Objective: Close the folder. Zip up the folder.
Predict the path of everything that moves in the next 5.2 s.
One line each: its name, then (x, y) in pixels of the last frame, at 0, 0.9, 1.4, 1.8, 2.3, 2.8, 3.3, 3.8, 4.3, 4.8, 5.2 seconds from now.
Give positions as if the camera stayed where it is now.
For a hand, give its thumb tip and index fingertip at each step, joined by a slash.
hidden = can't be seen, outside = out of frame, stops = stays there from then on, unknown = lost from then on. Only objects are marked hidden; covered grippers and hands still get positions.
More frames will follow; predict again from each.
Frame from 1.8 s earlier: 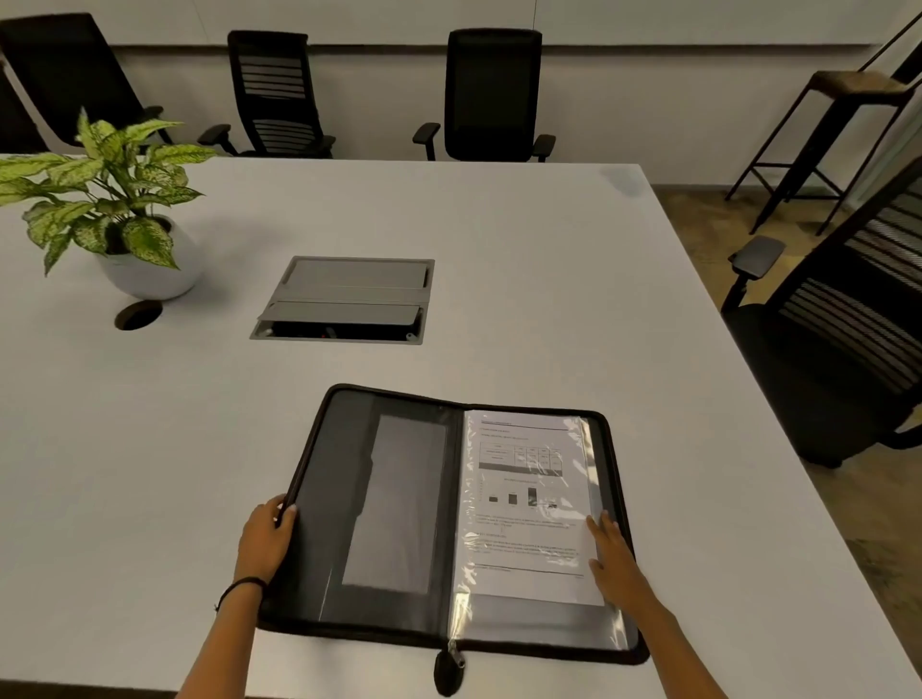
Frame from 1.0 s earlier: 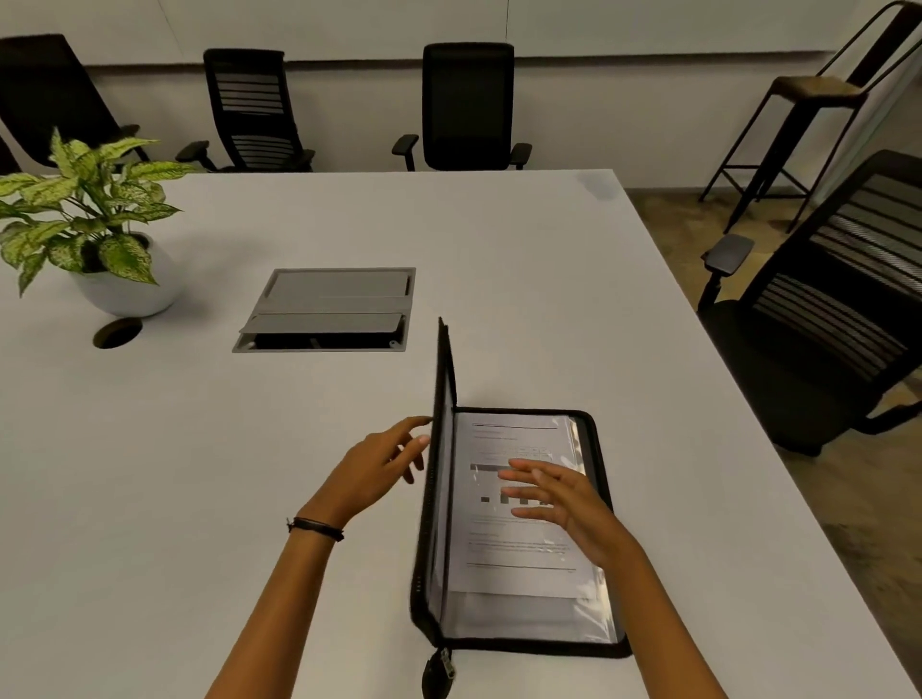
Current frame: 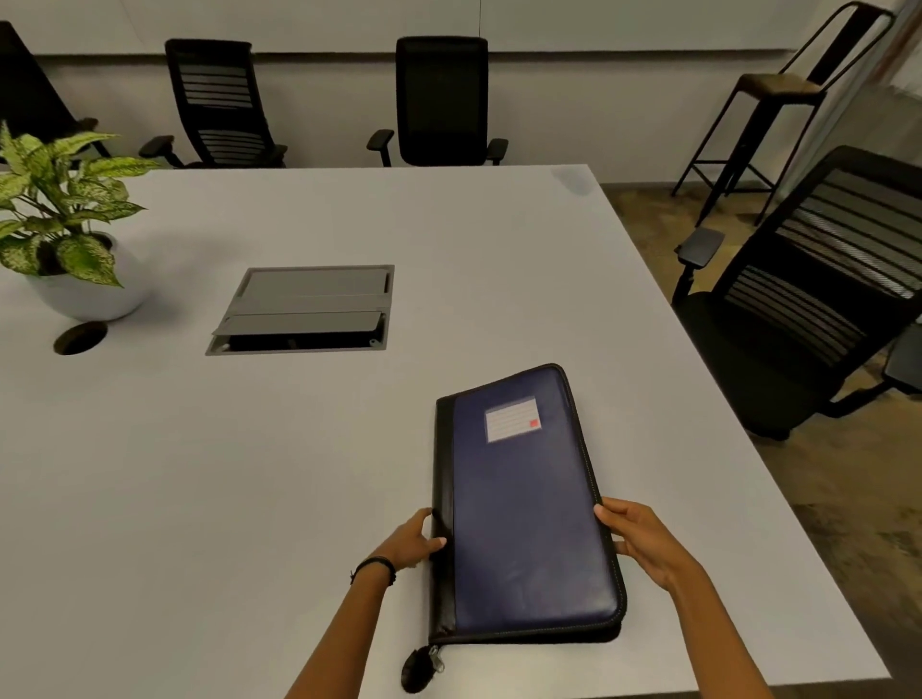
navy blue zip folder: (523, 512) (509, 498) (509, 498) (509, 497) (510, 497) (510, 498) (511, 501) (510, 497) stops
left hand: (445, 539)/(431, 507) (416, 629)/(422, 609) (414, 634)/(420, 633) (420, 629)/(420, 629) (418, 619)/(413, 624) (414, 619)/(410, 628) (438, 562)/(441, 522) (536, 611)/(539, 530) (533, 617)/(545, 536) stops
right hand: (591, 505)/(576, 499) (546, 540)/(533, 533) (423, 627)/(440, 631) outside/(457, 680) (460, 695)/(467, 646) (550, 670)/(553, 642) (573, 629)/(581, 649) (574, 619)/(584, 642) (577, 628)/(589, 656) (611, 609)/(624, 631) (614, 585)/(626, 606)

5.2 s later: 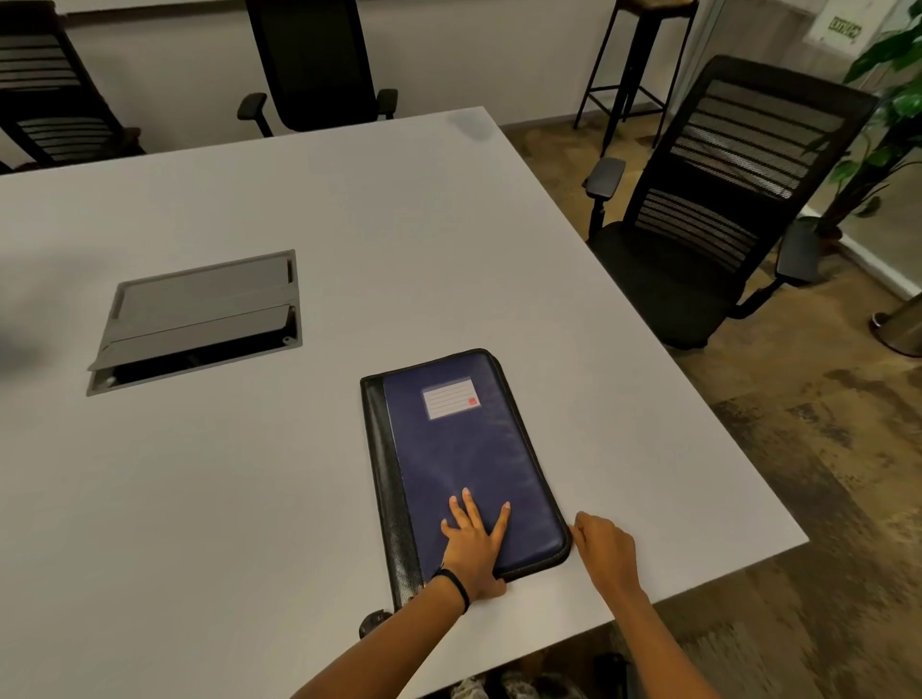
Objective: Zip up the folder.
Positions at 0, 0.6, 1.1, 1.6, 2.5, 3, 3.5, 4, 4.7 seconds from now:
left hand: (504, 575)/(503, 501) (511, 558)/(503, 491) (527, 516)/(547, 475) (518, 457)/(532, 447) (483, 417)/(488, 386) (467, 397)/(454, 349) stops
right hand: (572, 528)/(584, 547) (568, 515)/(561, 516) (571, 519)/(567, 520) (571, 514)/(567, 520) (549, 467)/(543, 469) (547, 466)/(541, 467) (541, 453)/(536, 455) (541, 450)/(536, 454) (531, 430)/(527, 433)

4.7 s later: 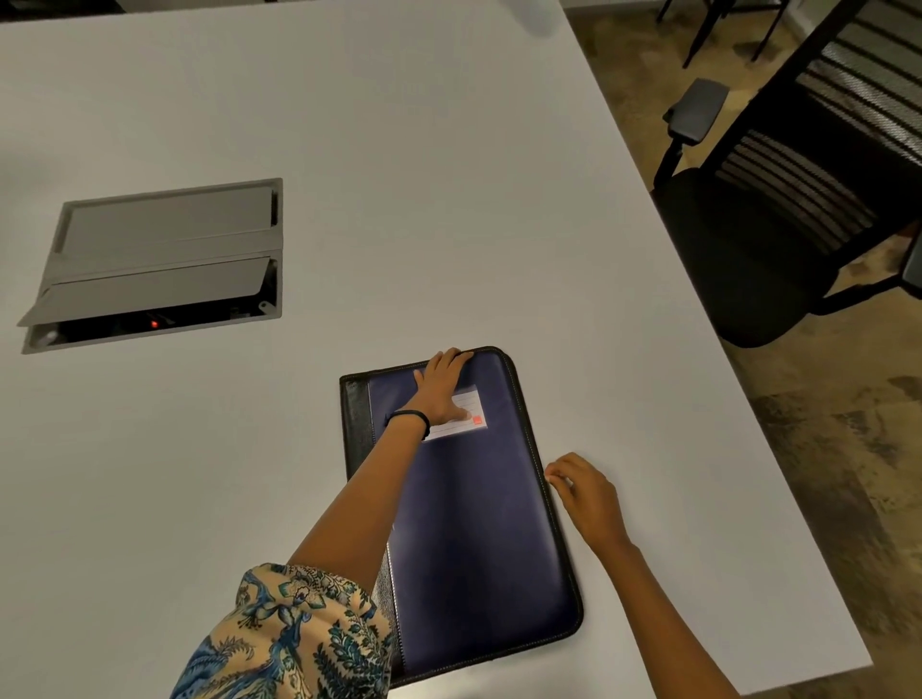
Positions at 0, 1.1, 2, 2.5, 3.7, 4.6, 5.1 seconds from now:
navy blue zip folder: (461, 507) (460, 500) (457, 491) (456, 488) (456, 485) (451, 479) (451, 474)
left hand: (469, 417)/(466, 352) (469, 407)/(471, 358) (505, 362)/(500, 350) (509, 347)/(502, 352) (486, 342)/(489, 348) (505, 337)/(479, 349) (489, 338)/(495, 344)
right hand: (551, 473)/(545, 474) (526, 377)/(522, 379) (519, 349)/(512, 351) (528, 355)/(520, 344) (512, 365)/(514, 369) (504, 360)/(505, 366) (507, 361)/(506, 362)

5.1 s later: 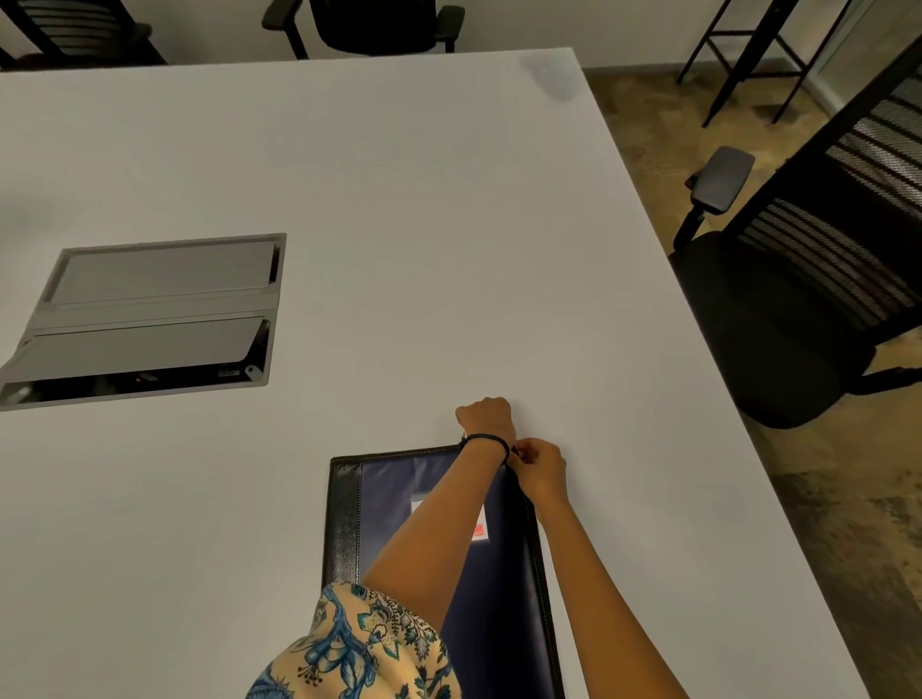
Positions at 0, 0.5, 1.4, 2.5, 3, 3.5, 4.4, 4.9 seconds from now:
left hand: (490, 424)/(496, 432) (484, 424)/(481, 422) (483, 431)/(478, 443) (487, 429)/(482, 446) (489, 433)/(481, 447) (495, 428)/(490, 447) (492, 437)/(483, 446) (442, 442)/(436, 450)

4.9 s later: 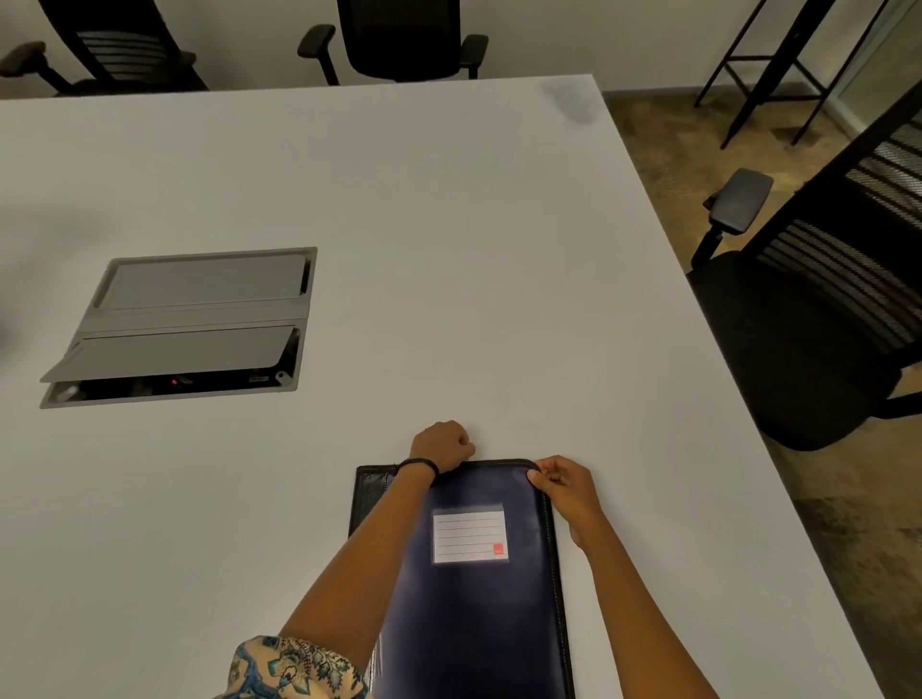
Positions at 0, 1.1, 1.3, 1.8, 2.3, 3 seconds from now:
navy blue zip folder: (457, 594) (455, 595) (455, 593) (456, 602) (457, 648) (461, 678)
left hand: (462, 449)/(458, 457) (361, 456)/(352, 466) (352, 460)/(344, 474) (372, 467)/(351, 485) (359, 581)/(332, 620) outside
right hand: (528, 472)/(530, 469) (528, 472)/(529, 469) (529, 471)/(529, 469) (539, 510)/(547, 506) (561, 607)/(569, 598) outside

